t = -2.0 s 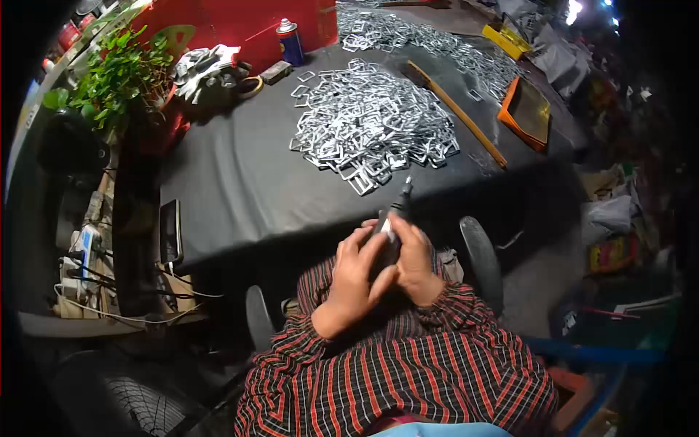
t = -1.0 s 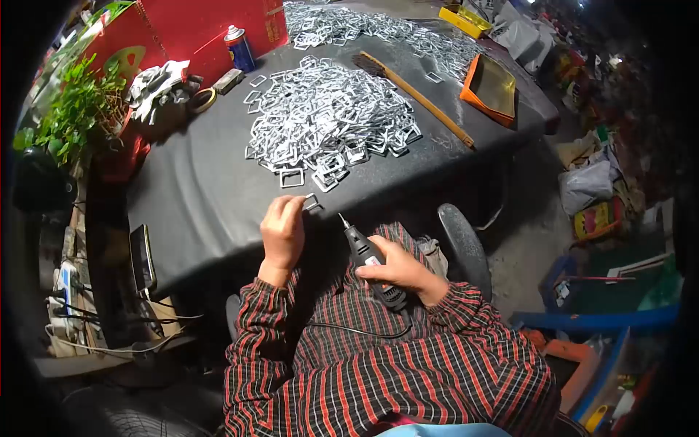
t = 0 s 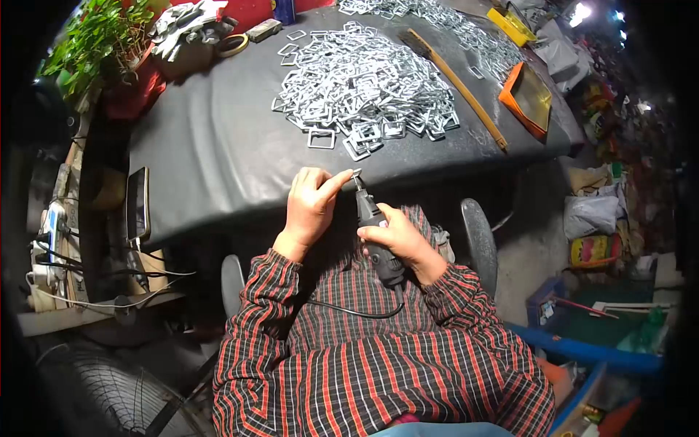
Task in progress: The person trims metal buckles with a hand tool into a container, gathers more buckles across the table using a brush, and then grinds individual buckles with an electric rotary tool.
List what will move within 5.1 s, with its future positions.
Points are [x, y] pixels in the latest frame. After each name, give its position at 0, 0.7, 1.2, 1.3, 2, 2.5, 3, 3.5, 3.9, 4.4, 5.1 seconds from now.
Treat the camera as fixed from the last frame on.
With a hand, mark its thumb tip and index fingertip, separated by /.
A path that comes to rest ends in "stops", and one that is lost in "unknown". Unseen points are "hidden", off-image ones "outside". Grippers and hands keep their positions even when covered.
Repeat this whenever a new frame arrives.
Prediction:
black electric rotary tool: [377, 235] [365, 242] [388, 242] [389, 243] [380, 244] [393, 250] [385, 249] [374, 234] [374, 231] [370, 231] [403, 241]
silver metal buckle: [351, 177] [349, 180] [279, 152] [209, 136] stops
silver metal buckle: [321, 139] [321, 139] [321, 139] [321, 139] [346, 191] [338, 179] [328, 179] [342, 179] [343, 179] [340, 179] [218, 129]
left hand: [333, 189]/[349, 173] [329, 191]/[348, 174] [299, 168]/[306, 148] [296, 151]/[302, 133] [342, 189]/[352, 181] [332, 169]/[340, 161] [313, 187]/[326, 171] [328, 189]/[343, 173] [324, 191]/[341, 175] [319, 192]/[334, 174] [322, 145]/[326, 136]
right hand: [359, 232]/[363, 221] [344, 240]/[352, 224] [369, 241]/[374, 229] [370, 242]/[374, 229] [365, 244]/[368, 228] [377, 246]/[382, 233] [368, 248]/[374, 236] [354, 233]/[364, 219] [354, 232]/[365, 216] [351, 235]/[364, 220] [388, 241]/[395, 226]

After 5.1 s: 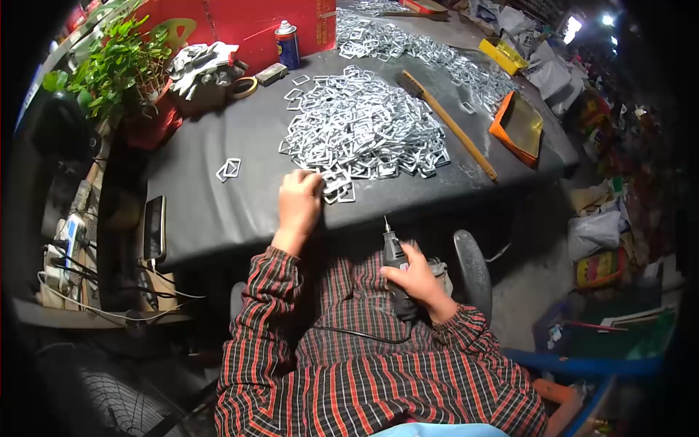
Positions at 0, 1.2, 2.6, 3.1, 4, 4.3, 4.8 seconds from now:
black electric rotary tool: [396, 271] [379, 277] [373, 265] [376, 274] [362, 260] [351, 267] [376, 268]
silver metal buckle: hidden [339, 210] [320, 213] [224, 190] stops
silver metal buckle: hidden [296, 201] [296, 201] [302, 206] [327, 222] [329, 226] [208, 168]
left hand: [323, 185]/[326, 177] [330, 219]/[332, 210] [303, 221]/[311, 204] [296, 211]/[301, 198] [317, 230]/[332, 214] [315, 230]/[331, 215] [280, 188]/[281, 170]
right hand: [382, 270]/[389, 258] [362, 278]/[372, 261] [357, 269]/[370, 253] [359, 276]/[368, 257] [347, 264]/[364, 248] [342, 270]/[354, 250] [360, 267]/[376, 252]

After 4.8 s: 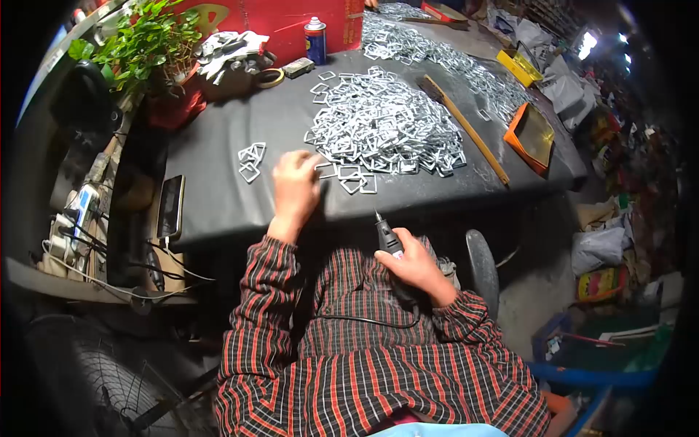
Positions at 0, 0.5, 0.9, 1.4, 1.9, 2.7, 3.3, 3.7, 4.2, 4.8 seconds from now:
silver metal buckle: [325, 170] [359, 200] [362, 207] [365, 208] [362, 207] [222, 144] stops
silver metal buckle: [348, 172] [348, 172] [348, 172] [348, 172] [348, 172] [372, 203] [374, 209] [372, 209] [288, 116] [288, 116]
silver metal buckle: [353, 184] [353, 184] [353, 184] [353, 184] [353, 184] [353, 184] [353, 184] [353, 184] [353, 184] [371, 206]
left hand: [307, 174]/[309, 155] [346, 202]/[353, 192] [351, 214]/[366, 200] [348, 217]/[366, 204] [341, 212]/[354, 196] [364, 210]/[373, 198] [357, 216]/[374, 204] [354, 217]/[372, 205] [339, 175]/[340, 167] [357, 215]/[371, 203]
right hand: [380, 255]/[395, 242] [382, 241]/[393, 242] [371, 228]/[383, 236] [367, 227]/[381, 235] [377, 226]/[390, 234] [382, 234]/[394, 243] [378, 223]/[391, 231] [370, 228]/[383, 234] [388, 232]/[399, 239] [377, 222]/[389, 229]

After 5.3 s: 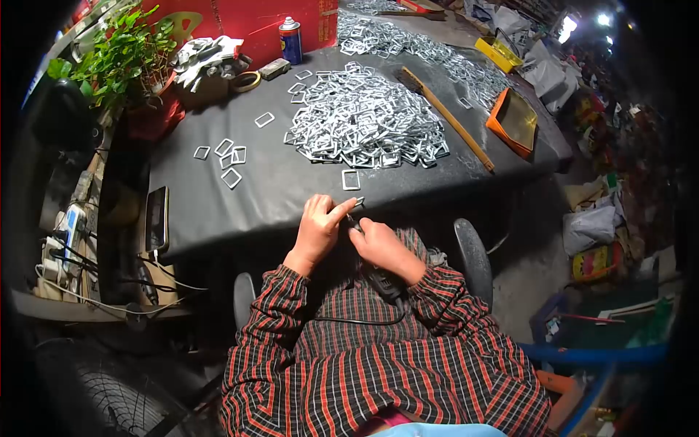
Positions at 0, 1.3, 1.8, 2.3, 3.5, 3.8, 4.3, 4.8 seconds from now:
black electric rotary tool: [372, 260] [390, 259] [386, 252] [376, 257] [395, 257] [387, 259] [380, 243] [369, 241]
silver metal buckle: [355, 205] [238, 129] stops
silver metal buckle: [351, 180] [363, 195] [360, 202] [359, 203] [252, 117] stops
left hand: [340, 215]/[354, 201] [356, 200]/[363, 188] [346, 212]/[361, 198] [341, 214]/[358, 197] [313, 169]/[313, 165] [341, 200]/[347, 190] [336, 211]/[352, 197] [334, 211]/[351, 197]
right hand: [351, 230]/[365, 234] [377, 227]/[389, 235] [368, 216]/[381, 224] [355, 227]/[369, 232] [377, 227]/[391, 235] [370, 227]/[383, 233] [357, 214]/[368, 221] [348, 220]/[362, 224]

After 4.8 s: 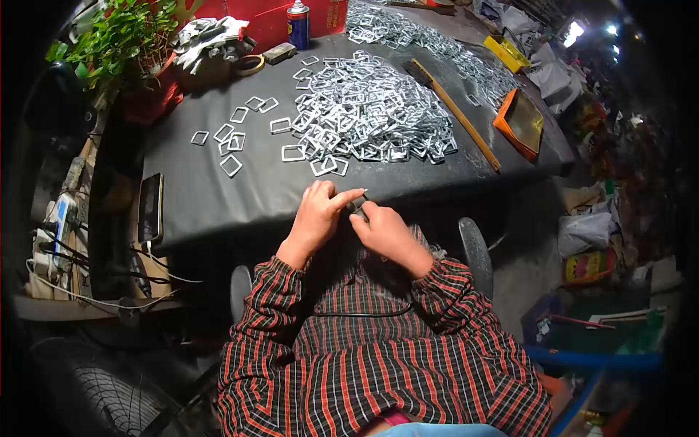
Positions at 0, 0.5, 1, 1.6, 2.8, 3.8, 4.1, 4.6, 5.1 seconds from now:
black electric rotary tool: [376, 238] [392, 253] [396, 258] [390, 245] [396, 252] [390, 243] [392, 241] [388, 244] [393, 255]
silver metal buckle: [357, 197] [322, 181] [199, 154] stops
silver metal buckle: [293, 153] [293, 153] [318, 167] [365, 199] hidden hidden hidden hidden hidden
silver metal buckle: [281, 126] [281, 126] [281, 126] [281, 126] [281, 126] [362, 195] [363, 197] [360, 196] [231, 153]
left hand: [340, 205]/[359, 191] [320, 190]/[333, 172] [317, 175]/[323, 160] [348, 205]/[369, 193] [271, 121]/[274, 111] [348, 204]/[365, 191] [346, 203]/[364, 190] [340, 203]/[358, 190] [305, 145]/[310, 137]
right hand: [355, 215]/[368, 220] [371, 217]/[382, 222] [375, 224]/[387, 230] [370, 211]/[382, 217] [379, 219]/[391, 225] [367, 209]/[378, 215] [367, 209]/[380, 213] [364, 217]/[377, 219] [373, 223]/[386, 228]

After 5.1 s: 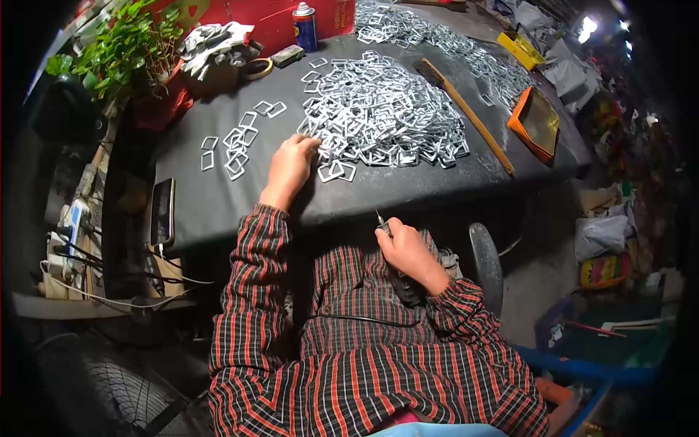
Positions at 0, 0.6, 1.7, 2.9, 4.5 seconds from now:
silver metal buckle: [313, 149] [370, 198] [366, 202] hidden hidden
silver metal buckle: hidden [317, 170] [317, 170] [368, 201] hidden
silver metal buckle: [331, 172] [331, 172] [331, 172] [331, 172] [367, 193]
left hand: [311, 151]/[316, 142] [358, 202]/[369, 191] [347, 213]/[364, 198] [352, 212]/[369, 198] [350, 199]/[361, 185]
right hand: [379, 230]/[393, 235] [380, 229]/[393, 234] [367, 223]/[381, 225] [372, 218]/[386, 220] unknown

